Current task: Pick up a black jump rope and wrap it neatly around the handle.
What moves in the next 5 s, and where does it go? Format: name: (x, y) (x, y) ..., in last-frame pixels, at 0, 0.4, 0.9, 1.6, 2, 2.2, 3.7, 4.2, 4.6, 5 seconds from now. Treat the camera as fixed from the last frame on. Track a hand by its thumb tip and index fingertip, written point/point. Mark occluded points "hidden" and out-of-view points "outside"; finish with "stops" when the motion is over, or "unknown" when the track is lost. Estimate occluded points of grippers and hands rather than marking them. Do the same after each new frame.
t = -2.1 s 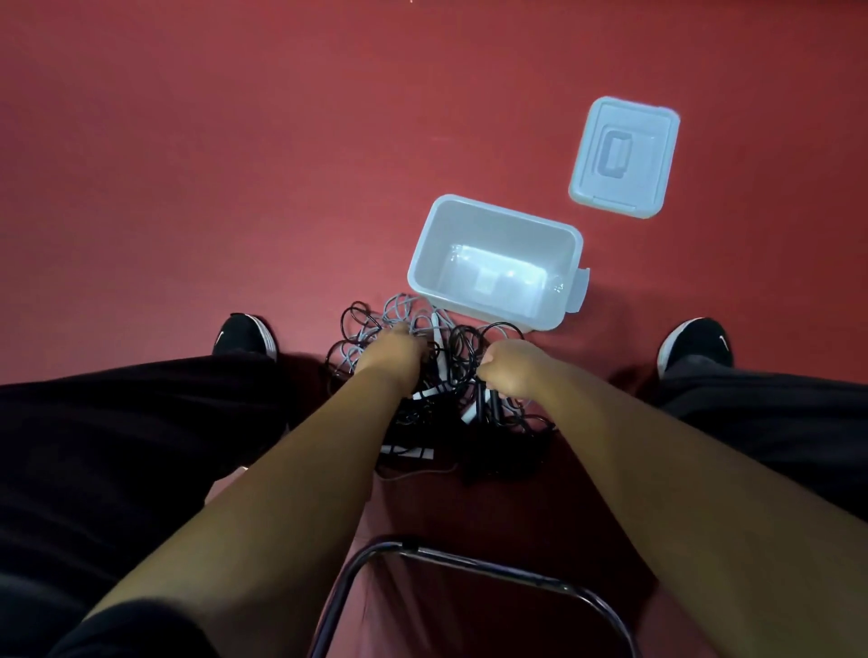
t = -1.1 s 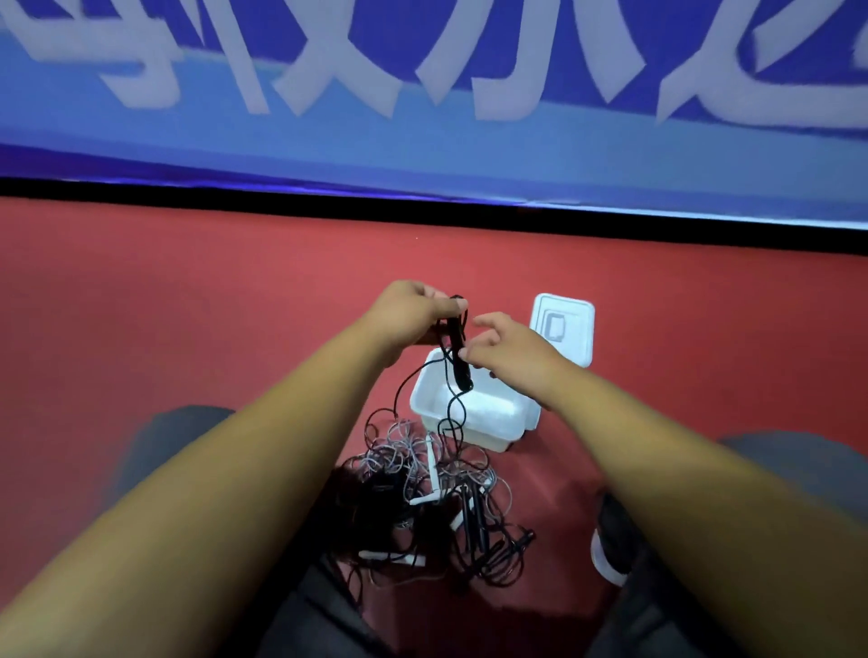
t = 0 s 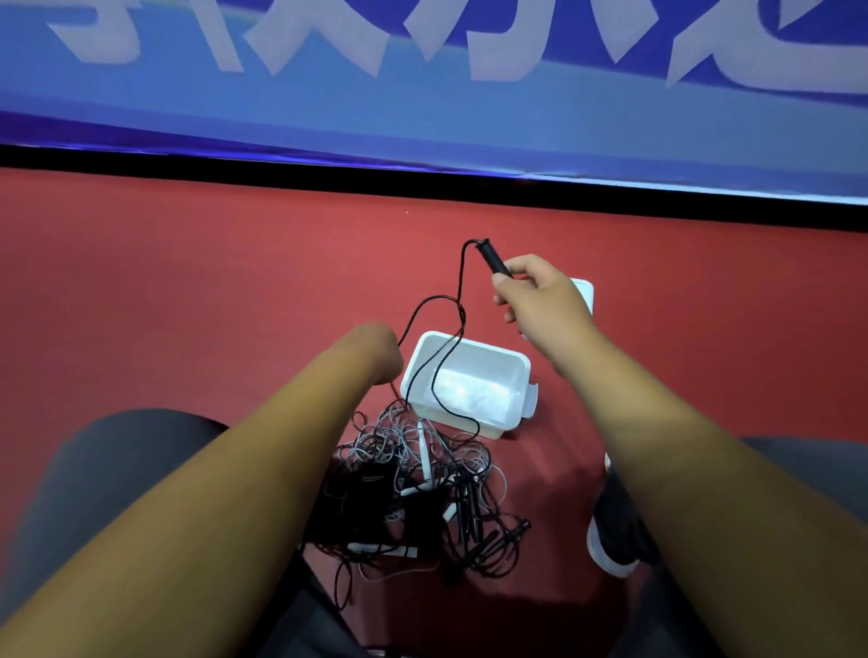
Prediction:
black jump rope: (496, 267) (511, 258) (537, 266) (492, 297) (540, 262) (546, 277) (559, 242) (493, 310) (536, 279) (609, 284)
left hand: (388, 361)/(378, 353) (463, 358)/(462, 359) (460, 292)/(460, 300) (437, 258)/(443, 274) (475, 370)/(483, 371) (479, 320)/(480, 326) (494, 337)/(492, 343) (445, 258)/(450, 265) (480, 342)/(496, 330) (418, 309)/(431, 316)
right hand: (501, 276)/(495, 274) (506, 255)/(498, 265) (529, 274)/(523, 279) (475, 308)/(473, 316) (511, 239)/(510, 248) (523, 262)/(517, 274) (530, 241)/(528, 253) (470, 314)/(467, 317) (510, 265)/(509, 268) (586, 290)/(582, 284)

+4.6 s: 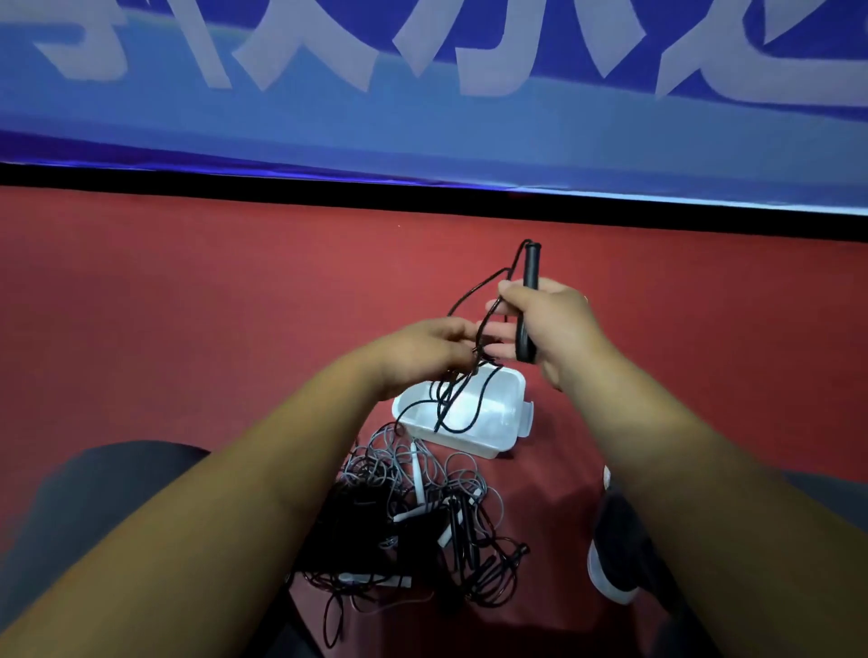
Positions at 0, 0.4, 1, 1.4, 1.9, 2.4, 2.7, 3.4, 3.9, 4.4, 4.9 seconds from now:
black jump rope: (528, 301) (603, 305) (487, 332) (483, 359) (498, 330) (477, 358) (497, 334) (545, 297) (589, 311) (491, 334) (509, 318)
left hand: (471, 367)/(488, 354) (407, 332)/(421, 338) (435, 267)/(454, 272) (375, 238)/(392, 228) (420, 255)/(435, 253) (406, 256)/(419, 253) (365, 301)/(376, 304) (443, 328)/(459, 329) (394, 315)/(402, 323) (421, 295)/(432, 306) (392, 307)/(388, 314)
right hand: (501, 286)/(500, 290) (580, 310)/(576, 304) (466, 344)/(460, 337) (467, 371)/(468, 369) (486, 347)/(468, 311) (457, 380)/(457, 370) (476, 346)/(467, 342) (509, 286)/(503, 284) (568, 319)/(562, 315) (464, 342)/(451, 316) (476, 309)/(466, 309)

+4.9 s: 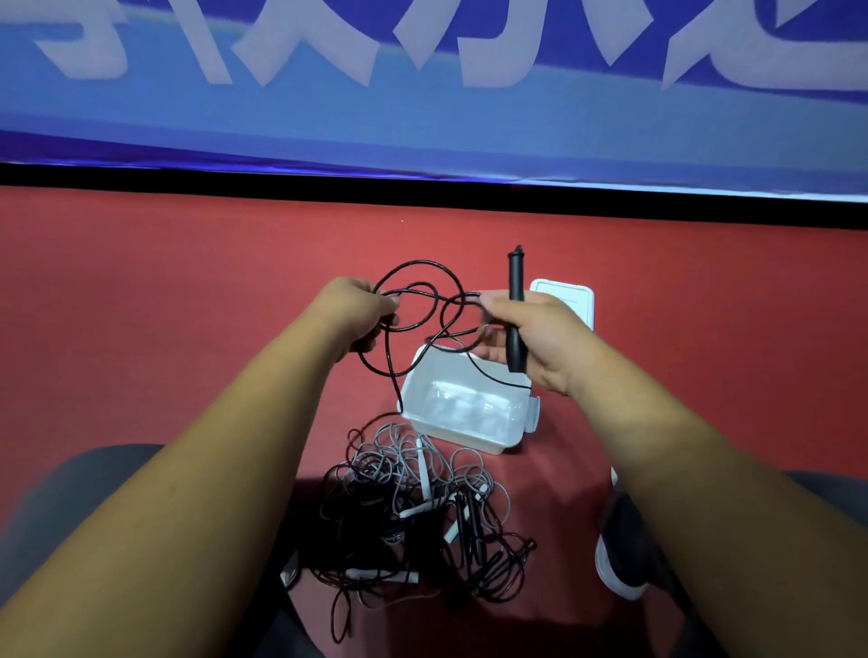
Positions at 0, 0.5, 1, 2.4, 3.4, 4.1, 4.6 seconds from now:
black jump rope: (515, 312) (542, 303) (547, 291) (507, 322) (572, 300) (483, 349) (513, 329)
left hand: (396, 302)/(392, 310) (433, 296)/(396, 296) (482, 368)/(496, 316) (406, 235)/(419, 273) (446, 343)/(473, 364) (446, 304)/(438, 324) (454, 335)/(445, 310)
right hand: (481, 304)/(471, 303) (510, 277)/(497, 283) (512, 267)/(501, 267) (485, 329)/(472, 315) (547, 276)/(537, 273) (453, 346)/(447, 354) (484, 323)/(475, 336)

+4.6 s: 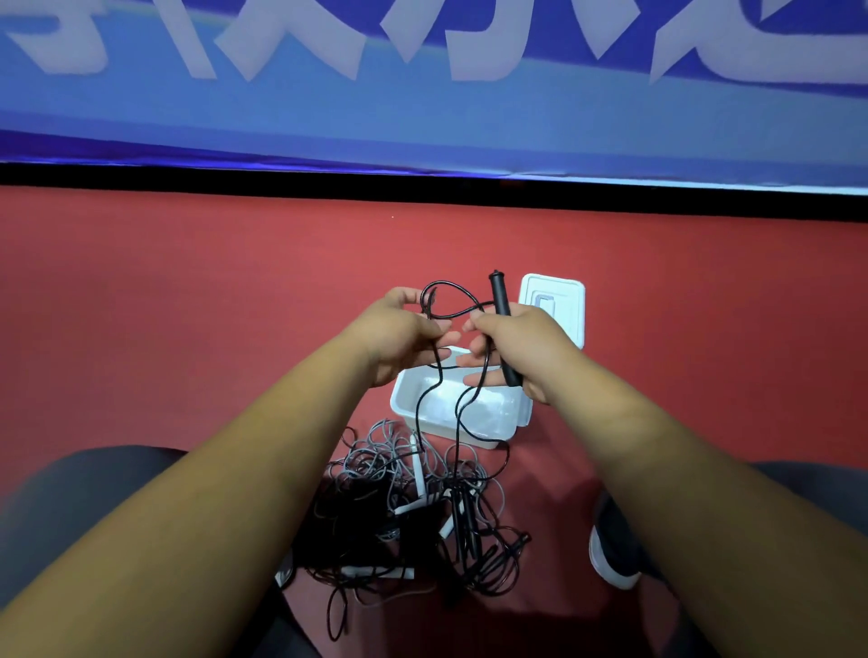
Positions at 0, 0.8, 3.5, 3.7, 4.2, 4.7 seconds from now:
black jump rope: (505, 323) (542, 337) (547, 332) (484, 344) (492, 310) (520, 284)
left hand: (445, 330)/(436, 305) (399, 286)/(394, 306) (394, 264)/(406, 252) (406, 261)/(425, 246) (373, 290)/(350, 284) (454, 336)/(447, 342)
right hand: (475, 318)/(467, 331) (511, 325)/(500, 336) (527, 327)/(519, 317) (448, 324)/(440, 304) (464, 306)/(459, 293) (492, 280)/(493, 292)

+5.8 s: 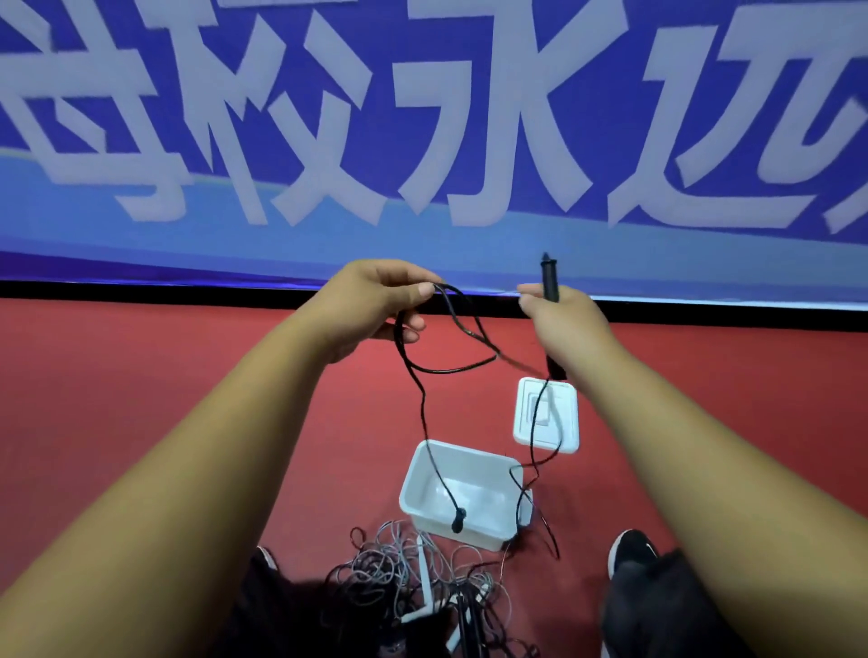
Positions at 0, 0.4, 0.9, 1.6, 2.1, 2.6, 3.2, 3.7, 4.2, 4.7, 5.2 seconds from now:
black jump rope: (552, 305) (494, 347) (531, 379) (452, 409) (469, 389) (508, 407) (491, 431) (465, 435) (480, 424) (497, 406) (492, 425)
left hand: (427, 292)/(439, 290) (435, 319)/(429, 327) (398, 386)/(393, 400) (421, 385)/(422, 380) (419, 381)/(413, 370) (429, 417)/(417, 403) (385, 349)/(392, 349) (387, 362)/(394, 360) (397, 392)/(375, 380) (459, 459)/(467, 454) (417, 377)/(424, 383)
right hand: (528, 300)/(520, 303) (459, 328)/(452, 341) (512, 352)/(501, 363) (423, 411)/(429, 413) (461, 397)/(451, 405) (497, 397)/(489, 394) (471, 420)/(472, 418) (432, 419)/(431, 419) (443, 415)/(446, 420) (460, 395)/(463, 398) (478, 416)/(480, 426)

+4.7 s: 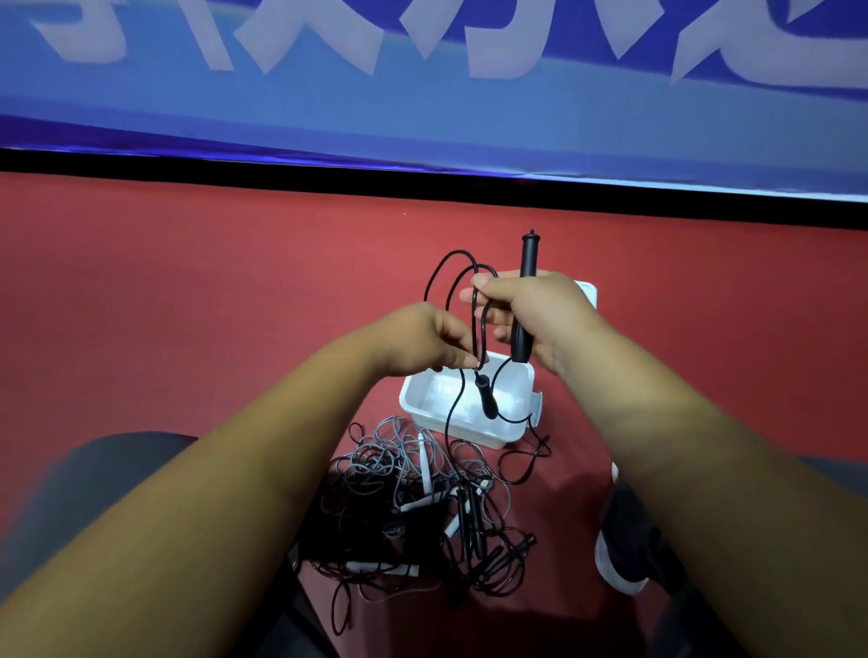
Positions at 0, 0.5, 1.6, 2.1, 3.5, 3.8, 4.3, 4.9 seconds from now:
black jump rope: (525, 298) (515, 323) (480, 344) (479, 317) (513, 261) (512, 264) (519, 260) (536, 244)
left hand: (472, 361)/(482, 356) (422, 260)/(431, 267) (421, 297)/(459, 255) (431, 269)/(455, 271) (455, 276)/(452, 276) (463, 267)/(445, 286) (468, 303)/(453, 302) (482, 354)/(488, 345)
right hand: (478, 284)/(481, 287) (497, 311)/(498, 324) (432, 341)/(443, 348) (443, 333)/(452, 327) (488, 276)/(490, 279) (488, 278)/(491, 280) (493, 230)/(497, 270) (504, 243)/(491, 243)

